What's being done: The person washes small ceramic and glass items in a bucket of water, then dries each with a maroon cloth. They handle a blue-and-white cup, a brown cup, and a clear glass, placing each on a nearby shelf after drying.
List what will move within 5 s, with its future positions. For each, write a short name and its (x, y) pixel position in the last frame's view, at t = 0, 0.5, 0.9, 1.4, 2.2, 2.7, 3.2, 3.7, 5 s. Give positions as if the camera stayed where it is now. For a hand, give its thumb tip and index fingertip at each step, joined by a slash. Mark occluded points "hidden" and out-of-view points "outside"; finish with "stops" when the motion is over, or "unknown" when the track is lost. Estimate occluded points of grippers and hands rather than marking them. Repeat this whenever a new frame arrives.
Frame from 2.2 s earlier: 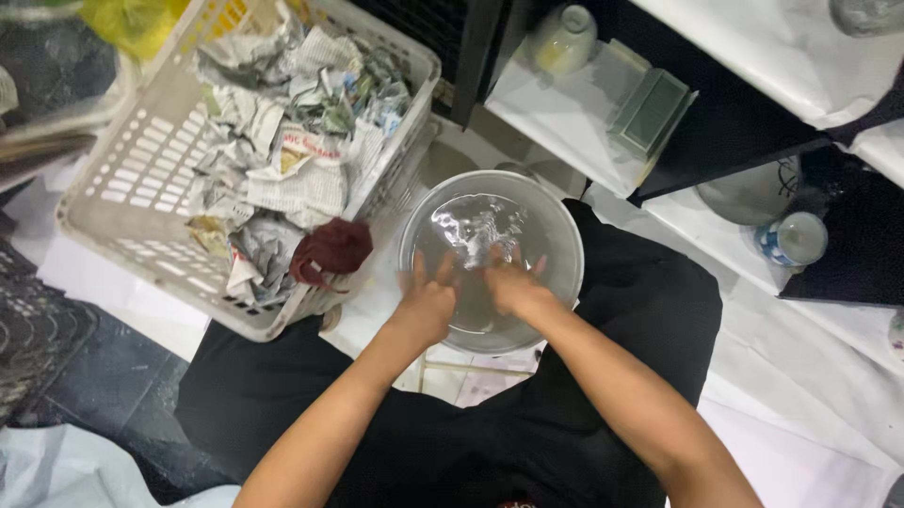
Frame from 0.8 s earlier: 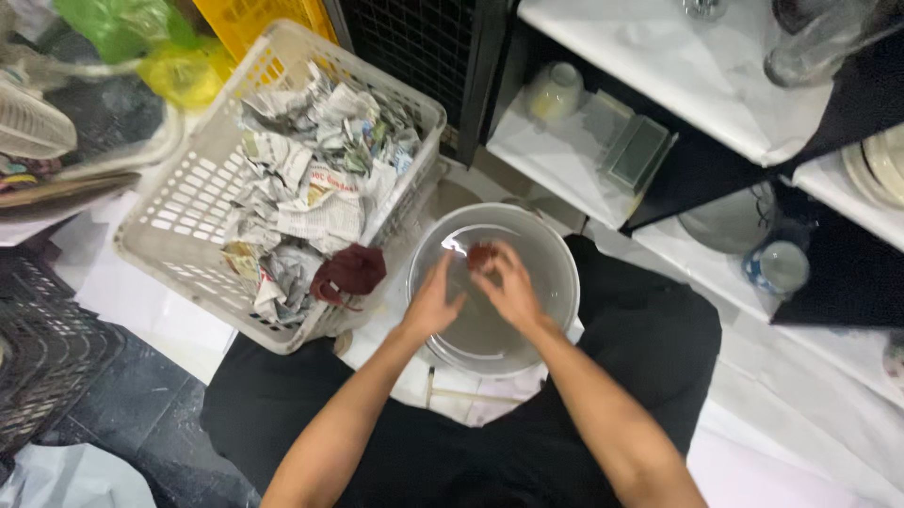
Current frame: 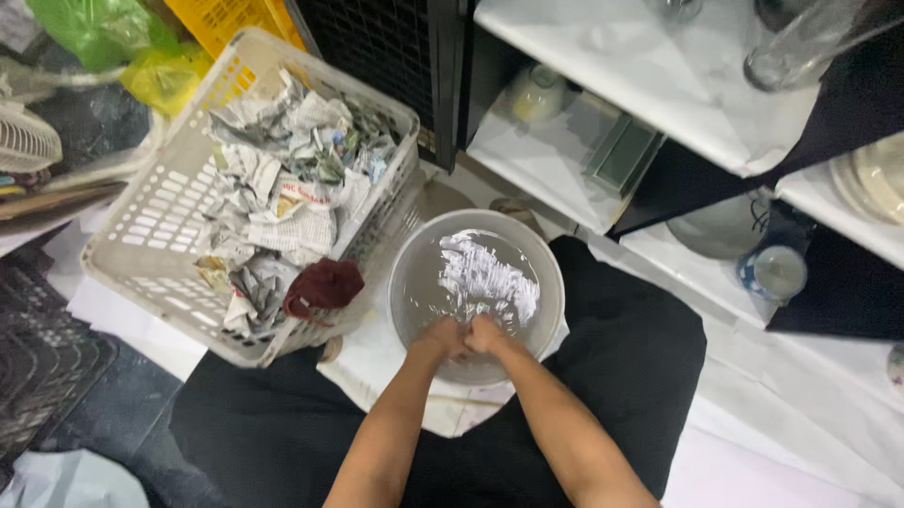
small brown ceramic cup: (465, 333) (461, 332) (461, 329) (466, 323) (473, 303) (464, 300) (459, 313) (467, 319) (457, 314)
left hand: (471, 355)/(462, 335) (469, 346)/(460, 328) (464, 340)/(449, 321) (474, 336)/(463, 328) (473, 307)/(463, 290) (464, 318)/(449, 298) (468, 330)/(453, 295) (463, 300)/(459, 310) (448, 293)/(446, 296)
right hand: (462, 337)/(465, 338) (455, 323)/(454, 324) (452, 322)/(454, 324) (462, 313)/(465, 313) (461, 297)/(468, 297) (457, 299)/(462, 301) (459, 297)/(462, 310) (471, 284)/(458, 307) (460, 298)/(459, 308)

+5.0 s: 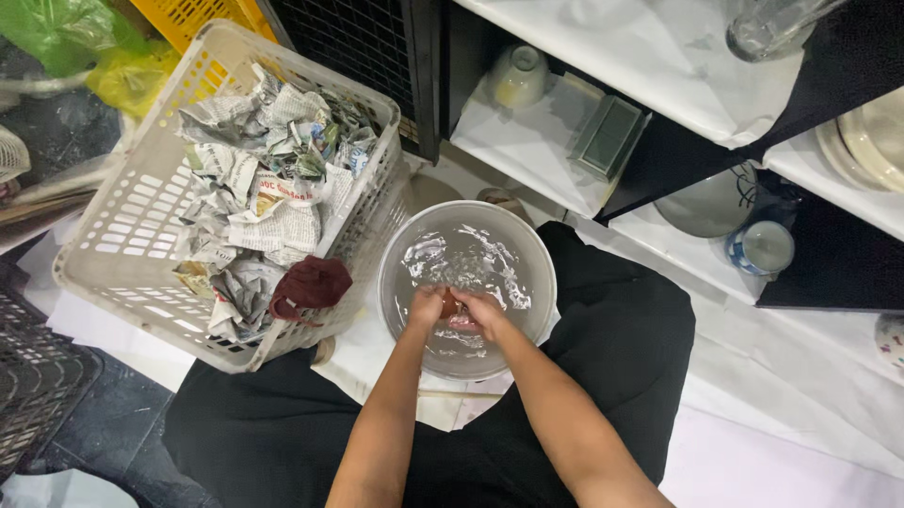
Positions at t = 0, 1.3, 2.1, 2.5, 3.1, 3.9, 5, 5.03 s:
small brown ceramic cup: (452, 306) (451, 302) (450, 286) (458, 293) (463, 279) (476, 273) (477, 269) (481, 267)
left hand: (442, 286)/(440, 288) (442, 280)/(444, 283) (441, 276)/(441, 270) (459, 307)/(443, 282) (455, 307)/(436, 282) (440, 338)/(440, 319) (422, 330)/(423, 309) (421, 328)/(423, 308)
right hand: (455, 290)/(454, 300) (448, 289)/(445, 296) (454, 281)/(453, 287) (453, 291)/(461, 293) (450, 294)/(472, 260) stops

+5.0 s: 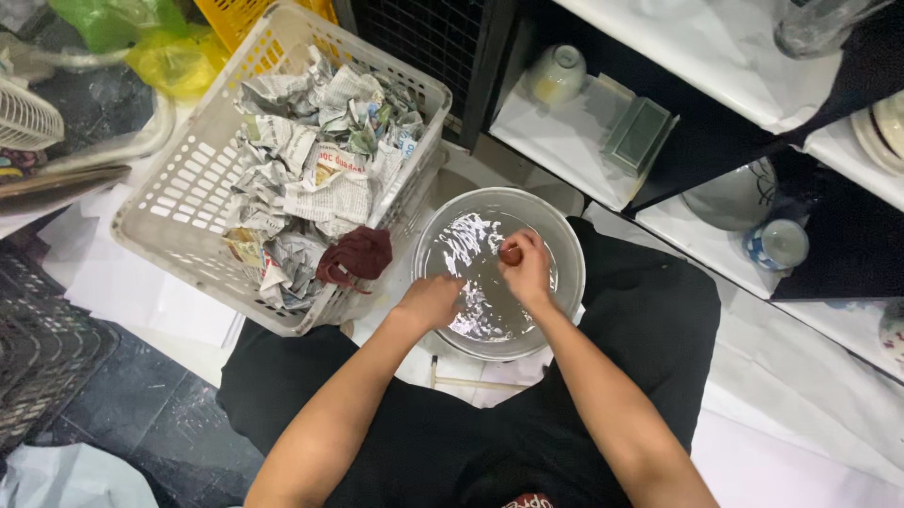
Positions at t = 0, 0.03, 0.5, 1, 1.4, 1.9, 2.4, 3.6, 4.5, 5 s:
small brown ceramic cup: (511, 254) (515, 253) (500, 264) (500, 264) (497, 255) (467, 257) (470, 245) (486, 220) (467, 268) hidden
maroon cloth: (355, 255) (355, 255) (355, 255) (355, 255) (371, 260) (380, 230) (400, 244) (422, 255) (465, 276) (462, 269)
left hand: (459, 310)/(459, 290) (458, 308)/(459, 290) (448, 308)/(473, 284) (442, 275)/(457, 256) (354, 256)/(357, 220) (388, 243)/(380, 229) (417, 265)/(399, 230) (414, 227)/(441, 217) (462, 258)/(478, 238) (440, 236)/(473, 238)
right hand: (494, 259)/(508, 247) (496, 259)/(509, 247) (486, 272)/(495, 263) (497, 282)/(498, 268) (496, 281)/(500, 260) (452, 288)/(436, 201) (468, 272)/(447, 239) (462, 245)/(492, 193) (468, 223)/(466, 232) (483, 257)/(482, 243)

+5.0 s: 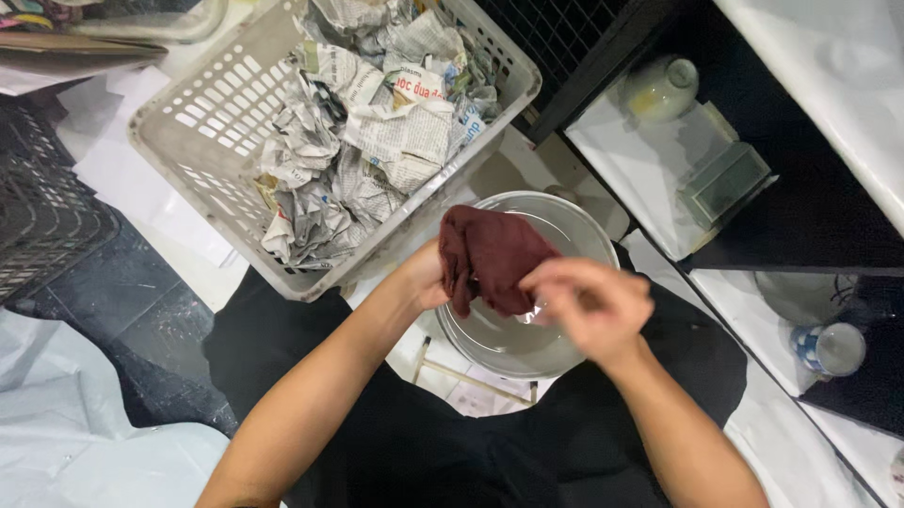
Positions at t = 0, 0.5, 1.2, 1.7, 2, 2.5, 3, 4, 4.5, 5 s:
small brown ceramic cup: hidden hidden hidden (497, 283) (490, 273) (483, 260) (484, 268) (474, 236) (487, 264) (473, 251)
maroon cloth: (493, 258) (480, 254) (472, 252) (485, 269) (479, 267) (488, 252) (488, 278) (462, 230) (483, 257) (471, 245)
left hand: (489, 226)/(526, 238) (470, 214)/(498, 221) (457, 225)/(476, 230) (478, 234)/(497, 249) (464, 232)/(489, 241) (465, 218)/(503, 224) (478, 224)/(506, 240) (441, 197)/(487, 197) (484, 227)/(499, 226) (458, 211)/(487, 216)
right hand: (541, 272)/(545, 255) (488, 253)/(500, 210) (462, 263)/(477, 233) (500, 242)/(504, 259) (502, 242)/(503, 244) (474, 277)/(519, 237) (470, 307)/(489, 266) (480, 270)/(496, 249) (484, 288)/(478, 267) (479, 279)/(480, 261)

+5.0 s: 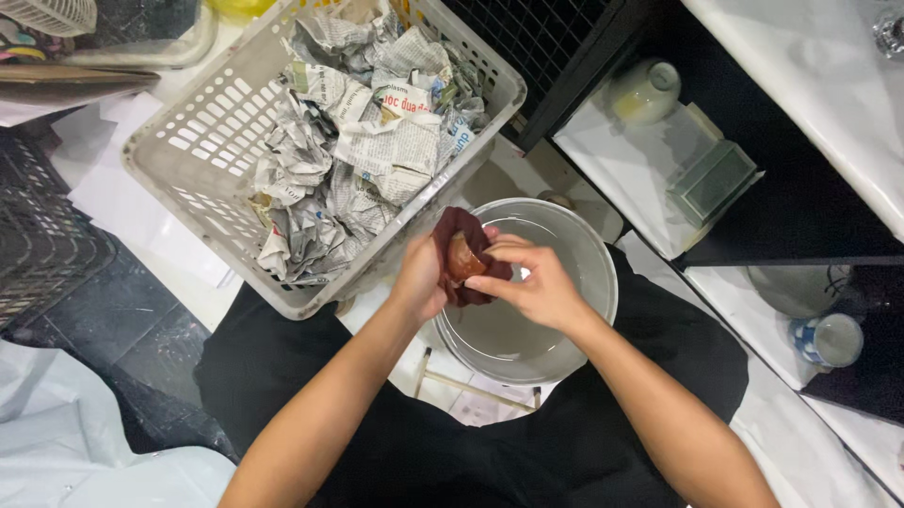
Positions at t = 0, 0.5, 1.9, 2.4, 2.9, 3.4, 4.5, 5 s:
small brown ceramic cup: (465, 257) (472, 248) hidden (492, 244) (490, 246) (511, 231) (495, 225) (503, 221)
maroon cloth: (463, 251) (468, 249) (493, 260) (477, 238) (459, 242) (466, 241) (461, 216) (457, 224)
left hand: (449, 218)/(478, 222) (449, 203)/(487, 220) (478, 238)/(499, 221) (455, 219)/(490, 218) (458, 220)/(479, 230) (472, 251)/(482, 231) (472, 225)/(473, 227) (474, 261)/(478, 256)
right hand: (472, 285)/(472, 267) (491, 273)/(490, 246) (498, 249)/(515, 229) (467, 280)/(523, 180) (478, 277)/(491, 230) (501, 259)/(526, 215) (500, 250)/(504, 211) (513, 249)/(520, 209)

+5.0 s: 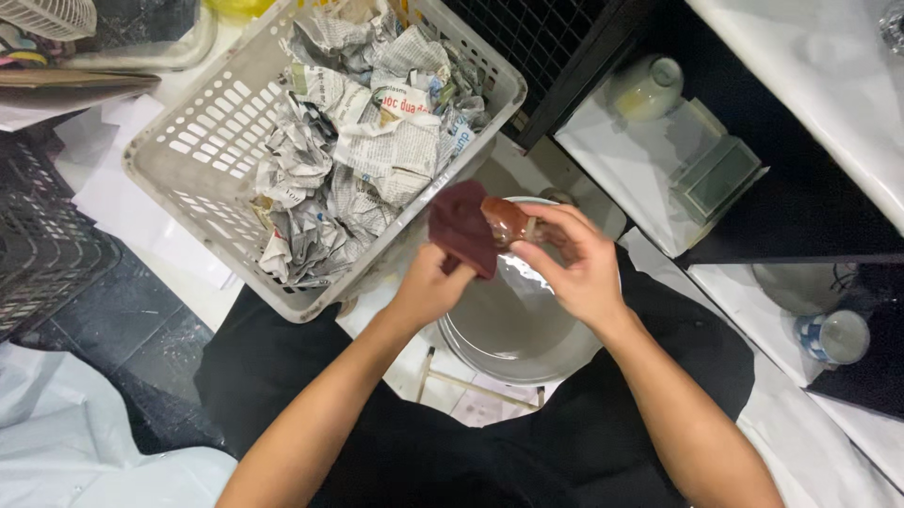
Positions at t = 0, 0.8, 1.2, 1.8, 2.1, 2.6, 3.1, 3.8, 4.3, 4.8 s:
small brown ceramic cup: (506, 223) (498, 251) (489, 258) (483, 264) (485, 245) (482, 252) (488, 262) (502, 221) (505, 232) (503, 238)
maroon cloth: (460, 226) (456, 230) (461, 246) (457, 239) (456, 247) (453, 249) (465, 230) (455, 228) (461, 235) (464, 240)
left hand: (478, 263)/(482, 257) (447, 235)/(459, 207) (475, 258)/(485, 237) (472, 259)/(476, 235) (464, 247)/(469, 231) (476, 258)/(484, 240) (473, 264)/(483, 238) (447, 223)/(458, 222) (473, 265)/(479, 250) (470, 271)/(480, 239)
right hand: (517, 251)/(523, 210) (538, 252)/(520, 222) (512, 275)/(502, 240) (511, 259)/(503, 256) (501, 270)/(500, 244) (496, 280)/(501, 233) (512, 241)/(502, 290) (510, 253)/(530, 209) (501, 262)/(528, 218) (501, 271)/(526, 225)

